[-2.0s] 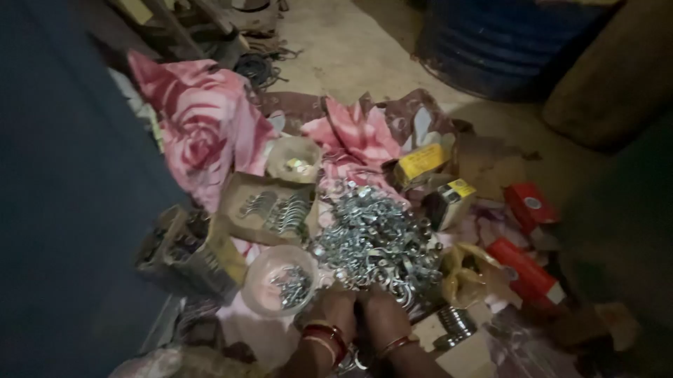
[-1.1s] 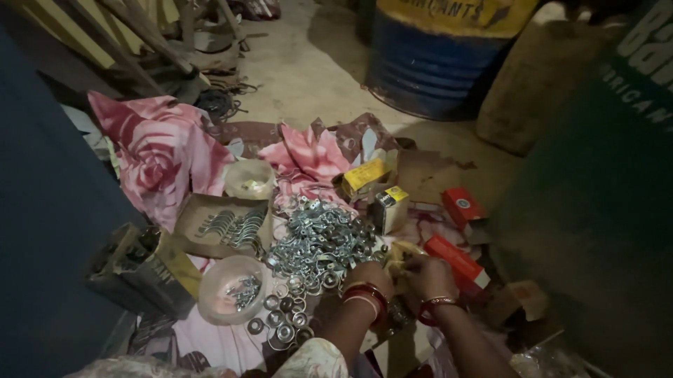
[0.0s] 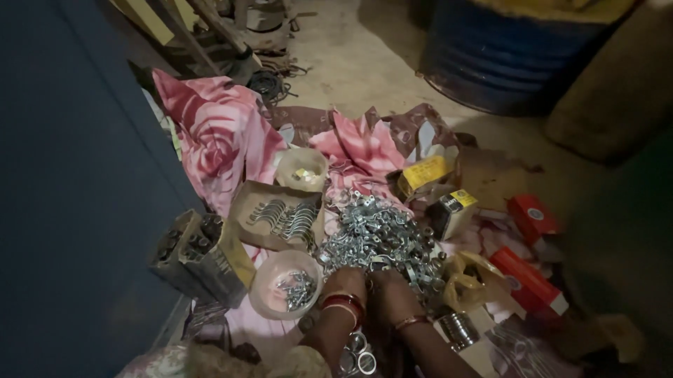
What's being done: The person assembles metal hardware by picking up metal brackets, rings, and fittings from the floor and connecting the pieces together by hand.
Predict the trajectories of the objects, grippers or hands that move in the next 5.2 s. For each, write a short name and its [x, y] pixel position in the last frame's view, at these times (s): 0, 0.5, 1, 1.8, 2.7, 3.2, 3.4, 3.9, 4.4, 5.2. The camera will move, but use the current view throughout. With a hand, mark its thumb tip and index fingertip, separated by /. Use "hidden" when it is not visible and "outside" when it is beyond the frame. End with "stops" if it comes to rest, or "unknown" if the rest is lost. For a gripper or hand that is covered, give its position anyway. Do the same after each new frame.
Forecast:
curved metal bracket: hidden [370, 268] [318, 226] [297, 200] hidden hidden hidden hidden hidden hidden
curved metal bracket: hidden hidden hidden hidden hidden hidden hidden hidden [361, 236] [303, 211]
left hand: [354, 281]/[356, 280] [354, 248]/[348, 258] [310, 224]/[314, 228] [299, 223]/[293, 209] [357, 283]/[358, 281] [354, 299]/[359, 285] [355, 315]/[359, 283] [357, 296]/[362, 281] [362, 245]/[362, 238] [288, 226]/[286, 217]
right hand: [368, 290]/[368, 281] [370, 272]/[370, 265] [318, 209]/[323, 208] [299, 205]/[305, 205] [370, 264]/[365, 256] [382, 264]/[388, 253] [385, 269]/[389, 269] [380, 254]/[385, 246] [375, 218]/[374, 220] [310, 203]/[315, 198]

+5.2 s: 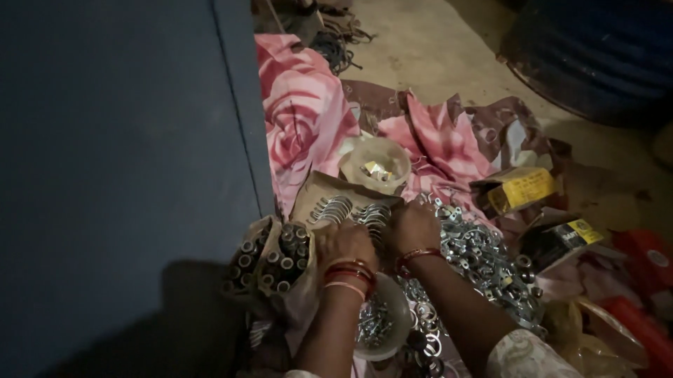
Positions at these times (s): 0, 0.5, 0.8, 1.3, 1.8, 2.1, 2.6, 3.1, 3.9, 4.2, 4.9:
metal ring: hidden hidden hidden hidden [499, 366] outside hidden hidden hidden hidden hidden
left hand: [366, 251]/[361, 237] [375, 255]/[371, 241] [428, 281]/[430, 272] [438, 338]/[433, 334] outside/[496, 359] outside outside outside [477, 358]/[481, 332] [428, 291]/[428, 275] [364, 238]/[359, 210]
right hand: [392, 222]/[397, 216] [395, 238]/[397, 232] [441, 272]/[443, 262] [452, 341]/[448, 320] [502, 370]/[502, 363] outside outside outside [508, 340]/[515, 336] [513, 289]/[522, 300] [388, 209]/[388, 208]

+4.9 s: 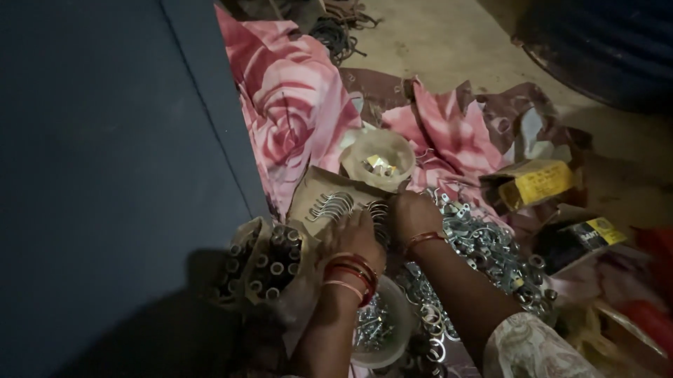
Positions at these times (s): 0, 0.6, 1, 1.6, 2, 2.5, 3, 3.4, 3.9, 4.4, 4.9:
left hand: [370, 242]/[364, 211] [433, 278]/[431, 269] [438, 333]/[430, 328] outside/[465, 368] outside outside outside outside [471, 368]/[486, 348] [464, 371]/[466, 337] [424, 278]/[424, 247]
right hand: [395, 209]/[395, 208] [441, 264]/[440, 256] [440, 341]/[441, 328] [514, 367]/[511, 361] outside outside outside outside [489, 346]/[491, 344] [543, 327]/[535, 335] [471, 277]/[469, 274]

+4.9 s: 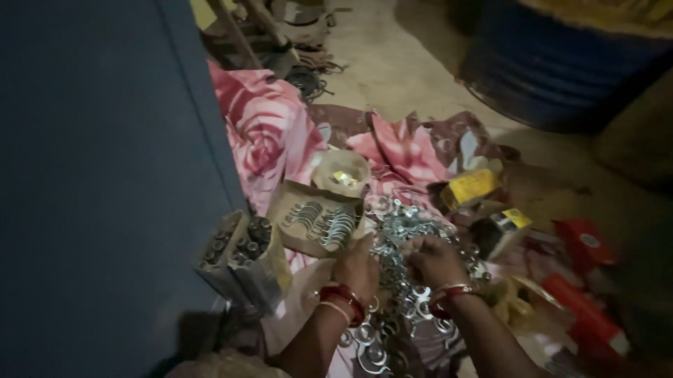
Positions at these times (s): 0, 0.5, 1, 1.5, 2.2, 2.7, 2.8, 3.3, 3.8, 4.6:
left hand: [371, 259]/[371, 235] [316, 228]/[319, 229] [324, 238]/[324, 233] [333, 250]/[334, 242] [433, 306]/[444, 288] [414, 311]/[431, 267] [400, 284]/[412, 260] [307, 203]/[311, 199] [311, 214]/[305, 200] [404, 248]/[406, 230]
right hand: [407, 254]/[405, 252] [352, 230]/[352, 224] [345, 231]/[347, 228] [351, 250]/[361, 219] [450, 298]/[450, 290] [430, 308]/[438, 297] [422, 293]/[419, 278] [330, 211]/[330, 201] [315, 209]/[317, 206] [424, 225]/[425, 217]

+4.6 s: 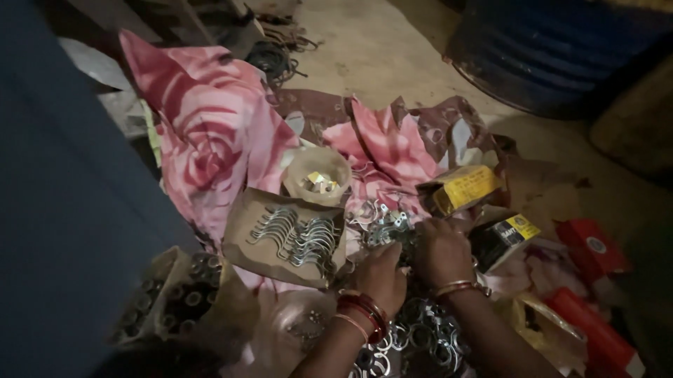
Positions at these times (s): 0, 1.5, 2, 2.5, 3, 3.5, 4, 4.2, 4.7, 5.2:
left hand: [396, 271]/[397, 246] [280, 212]/[282, 204] [351, 220]/[353, 211] [393, 265]/[391, 240] [391, 259]/[398, 247] [270, 211]/[273, 199] [280, 225]/[268, 211] [289, 224]/[283, 208] [378, 252]/[380, 229] [386, 266]/[387, 235]
right hand: [419, 239]/[420, 228] [282, 207]/[282, 205] [352, 230]/[352, 222] [408, 243]/[411, 232] [411, 242]/[409, 232] [300, 208]/[303, 200] [282, 226]/[276, 217] [293, 228]/[288, 217] [390, 234]/[390, 231] [420, 255]/[426, 246]

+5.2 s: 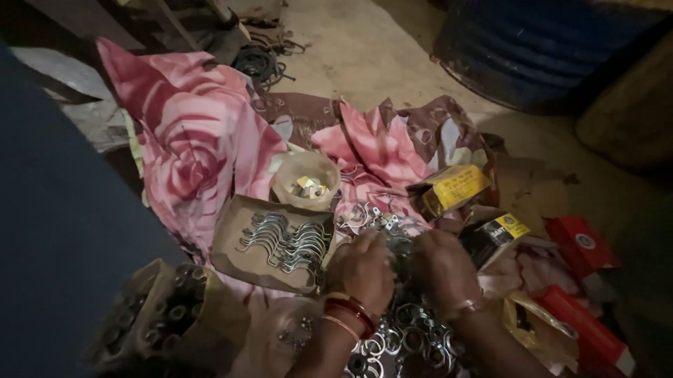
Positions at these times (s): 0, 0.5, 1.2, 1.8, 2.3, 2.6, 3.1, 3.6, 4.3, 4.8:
small stack of curved metal brackets: hidden [427, 324] outside outside outside outside outside outside [388, 374] outside
left hand: [379, 271]/[378, 239] [457, 334]/[441, 323] outside outside outside outside outside/[386, 357] [370, 377]/[371, 358] [375, 369]/[390, 352] [396, 375]/[420, 351]
right hand: [412, 259]/[418, 249] [466, 332]/[463, 301] outside/[433, 352] [446, 323]/[447, 305] [466, 371]/[454, 334] outside/[431, 360] [439, 370]/[436, 357] outside/[399, 359] [461, 356]/[466, 348] outside/[413, 370]

